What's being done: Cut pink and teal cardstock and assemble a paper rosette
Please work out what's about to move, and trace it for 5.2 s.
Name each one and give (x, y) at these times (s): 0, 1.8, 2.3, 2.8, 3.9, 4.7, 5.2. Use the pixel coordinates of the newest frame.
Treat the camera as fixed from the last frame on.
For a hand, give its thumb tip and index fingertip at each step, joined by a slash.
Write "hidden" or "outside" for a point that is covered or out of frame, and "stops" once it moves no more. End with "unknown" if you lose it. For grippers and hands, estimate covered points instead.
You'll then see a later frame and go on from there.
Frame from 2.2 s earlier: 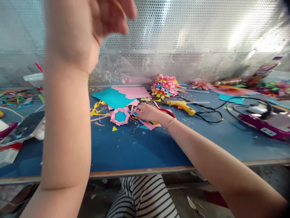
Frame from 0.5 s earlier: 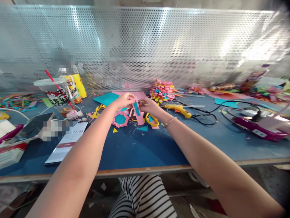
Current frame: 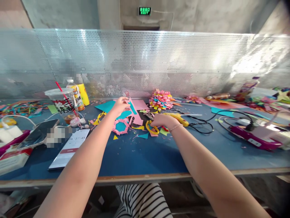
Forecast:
pink and teal cardstock strip: (133, 110) (121, 96) (139, 105) (141, 110) (115, 97) (117, 95) (118, 96)
scissors with yellow and red handles: (151, 125) hidden (160, 102) (157, 103) (141, 114) stops
left hand: (130, 105)/(129, 99) (120, 102)/(117, 101) (135, 110)/(130, 106) (135, 103)/(137, 108) (123, 100)/(118, 101) (122, 99)/(119, 100) (125, 100)/(121, 99)

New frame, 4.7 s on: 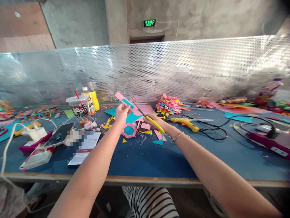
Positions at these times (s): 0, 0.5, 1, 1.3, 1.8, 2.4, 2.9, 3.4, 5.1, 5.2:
pink and teal cardstock strip: (126, 102) (127, 102) (127, 101) (128, 100) (131, 102) (130, 103) (133, 104) (136, 107) (142, 112) (144, 115)
left hand: (131, 105)/(127, 106) (133, 105)/(129, 105) (133, 105)/(129, 105) (133, 105)/(129, 106) (136, 107)/(133, 108) (136, 107)/(134, 109) (138, 108)/(134, 110) (140, 111)/(138, 111) (147, 119)/(143, 118) (149, 121)/(144, 120)
right hand: (142, 119)/(146, 121) (141, 119)/(146, 121) (142, 118)/(147, 123) (143, 118)/(148, 123) (143, 117)/(149, 125) (142, 118)/(148, 125) (142, 116)/(147, 125) (143, 115)/(146, 125) (145, 111)/(147, 121) unknown

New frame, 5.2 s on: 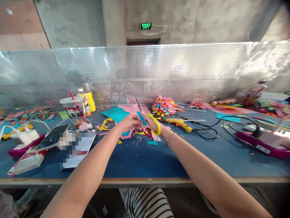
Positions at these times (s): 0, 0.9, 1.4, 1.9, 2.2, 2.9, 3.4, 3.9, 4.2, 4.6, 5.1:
pink and teal cardstock strip: (140, 116) (143, 121) (140, 113) (133, 109) (134, 108) (134, 116) (129, 105) (134, 107) (129, 104) (116, 101) (119, 101)
scissors with yellow and red handles: (146, 120) (148, 118) (150, 114) (149, 114) (148, 115) (148, 114) (152, 111) (148, 116) (148, 116) (144, 119) (144, 120)
left hand: (144, 122)/(139, 121) (145, 127)/(143, 126) (139, 122)/(142, 119) (137, 114)/(136, 114) (138, 115)/(136, 114) (137, 119)/(137, 116) (130, 104)/(128, 109) (139, 113)/(136, 115) (136, 110)/(133, 113) (125, 103)/(123, 107) (128, 105)/(126, 107)

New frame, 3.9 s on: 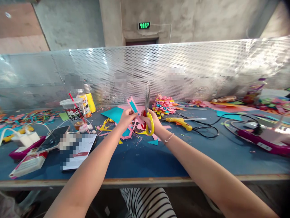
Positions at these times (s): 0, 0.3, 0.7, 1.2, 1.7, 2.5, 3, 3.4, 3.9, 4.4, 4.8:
pink and teal cardstock strip: (133, 107) (129, 105) (116, 101) (119, 101) (120, 101) (123, 102) (122, 103) (125, 103) (127, 105) stops
scissors with yellow and red handles: (148, 116) (148, 115) (144, 119) (144, 120) (143, 120) stops
left hand: (139, 113)/(136, 115) (136, 110)/(133, 113) (125, 104)/(123, 107) (128, 105)/(126, 108) (128, 105)/(127, 108) (132, 107)/(129, 110) (129, 106)/(128, 111) (131, 108)/(130, 112) (133, 110)/(132, 115) stops
right hand: (140, 116)/(143, 115) (140, 114)/(143, 114) (137, 120)/(141, 121) (136, 119)/(143, 123) (137, 119)/(142, 124) (136, 119)/(143, 126) (136, 119)/(144, 127) (136, 118)/(143, 127) stops

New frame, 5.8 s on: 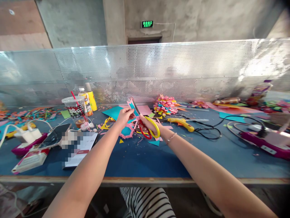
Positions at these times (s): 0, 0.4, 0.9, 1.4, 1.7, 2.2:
pink and teal cardstock strip: (132, 107) (132, 106) (135, 109) (138, 113) (140, 114) (133, 110)
left hand: (136, 109)/(133, 113) (136, 110)/(133, 114) (139, 112)/(136, 117) (142, 114)/(138, 119) (143, 115)/(138, 119) (135, 112)/(132, 114)

